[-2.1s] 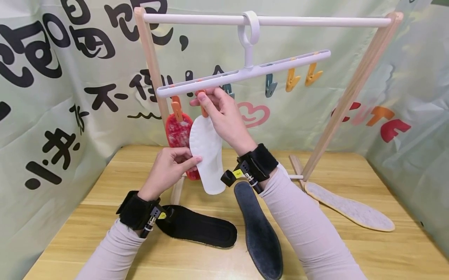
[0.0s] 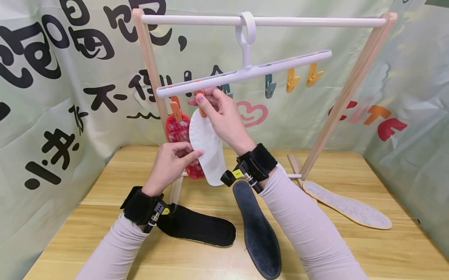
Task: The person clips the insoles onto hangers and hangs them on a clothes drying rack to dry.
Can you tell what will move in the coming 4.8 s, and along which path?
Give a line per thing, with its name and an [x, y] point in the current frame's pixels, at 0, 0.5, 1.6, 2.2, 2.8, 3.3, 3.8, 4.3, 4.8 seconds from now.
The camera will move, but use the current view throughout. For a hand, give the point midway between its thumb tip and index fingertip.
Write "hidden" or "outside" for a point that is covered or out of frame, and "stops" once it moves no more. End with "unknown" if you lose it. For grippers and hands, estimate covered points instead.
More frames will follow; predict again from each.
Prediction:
white insole: [208, 147] [210, 148] [209, 136] stops
left hand: [204, 156] [204, 156] [200, 164] [197, 179] [195, 196] [192, 208] [188, 220] [186, 227] [184, 231]
right hand: [198, 96] [202, 98] [216, 112] [227, 123] [216, 152] [203, 179] [197, 191] [196, 195] [195, 203]

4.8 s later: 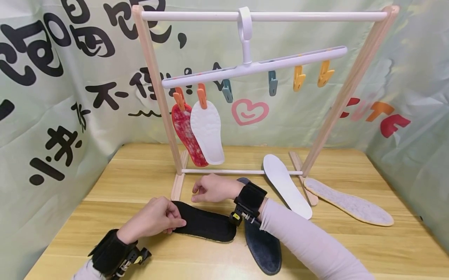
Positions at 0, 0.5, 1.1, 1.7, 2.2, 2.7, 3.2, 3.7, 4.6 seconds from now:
black insole: [199, 222] [198, 222] [197, 222] [197, 223] [198, 224] [199, 224] [200, 224] [202, 220] [202, 206]
left hand: [185, 227] [183, 230] [182, 237] [182, 237] [183, 236] [183, 235] [184, 234] [186, 230] [189, 219]
right hand: [196, 199] [195, 208] [195, 210] [195, 215] [197, 216] [200, 215] [202, 214] [203, 209] [207, 198]

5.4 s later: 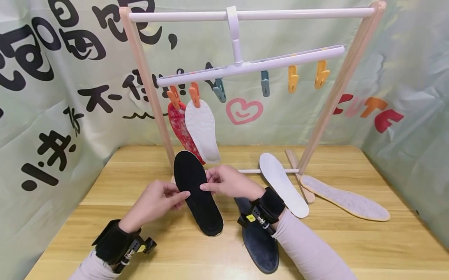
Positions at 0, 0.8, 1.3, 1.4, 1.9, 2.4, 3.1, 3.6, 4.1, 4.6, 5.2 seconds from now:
black insole: [198, 193] [205, 179] [210, 173] [211, 172] [216, 166] [218, 163] [220, 154] [222, 151] stops
left hand: [188, 201] [198, 186] [204, 179] [205, 178] [210, 172] [211, 168] [214, 161] [216, 158] stops
right hand: [208, 190] [219, 178] [224, 172] [225, 172] [229, 167] [231, 163] [233, 149] [229, 101] [217, 88] stops

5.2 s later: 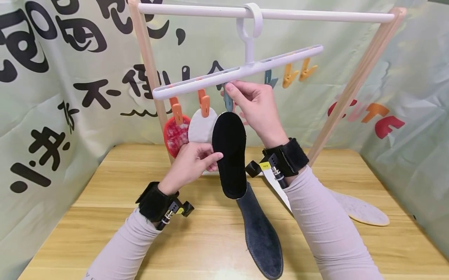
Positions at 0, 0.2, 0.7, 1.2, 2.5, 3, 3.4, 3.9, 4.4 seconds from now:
black insole: [230, 155] [230, 154] [230, 152] [229, 149] [227, 147] [226, 144] [226, 140] [227, 134] [227, 134]
left hand: [223, 161] [223, 160] [223, 158] [223, 155] stops
right hand: [228, 86] [228, 86] [227, 85] [226, 86] [224, 86] [224, 88] [227, 91] [235, 99] [243, 107]

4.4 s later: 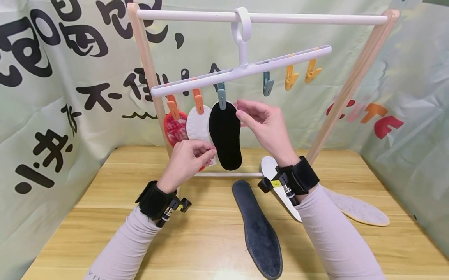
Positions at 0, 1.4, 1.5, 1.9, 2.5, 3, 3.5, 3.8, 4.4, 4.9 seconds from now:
left hand: [220, 153] [248, 193] [250, 198] [256, 220] [265, 249] [264, 256] [250, 259] [241, 264] [232, 264] [224, 246]
right hand: [240, 108] [245, 155] [243, 164] [240, 190] [241, 200] [240, 201] [246, 204] [251, 206] [259, 212] [259, 213]

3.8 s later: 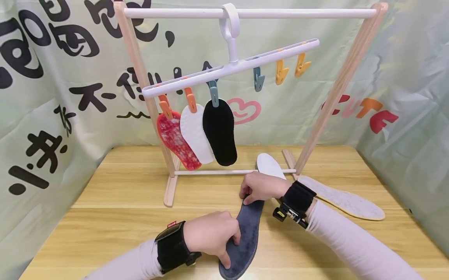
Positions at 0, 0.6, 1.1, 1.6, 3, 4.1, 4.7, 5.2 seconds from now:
dark blue-gray insole: [246, 231] [245, 229] [244, 224] [243, 219] [244, 219] [241, 201] [237, 192] [237, 187]
left hand: [236, 260] [228, 261] [219, 243] [211, 224] [210, 208] [216, 203] [221, 192] [220, 187]
right hand: [247, 203] [255, 209] [255, 210] [247, 209] [243, 210] [247, 193] [249, 188] [251, 185]

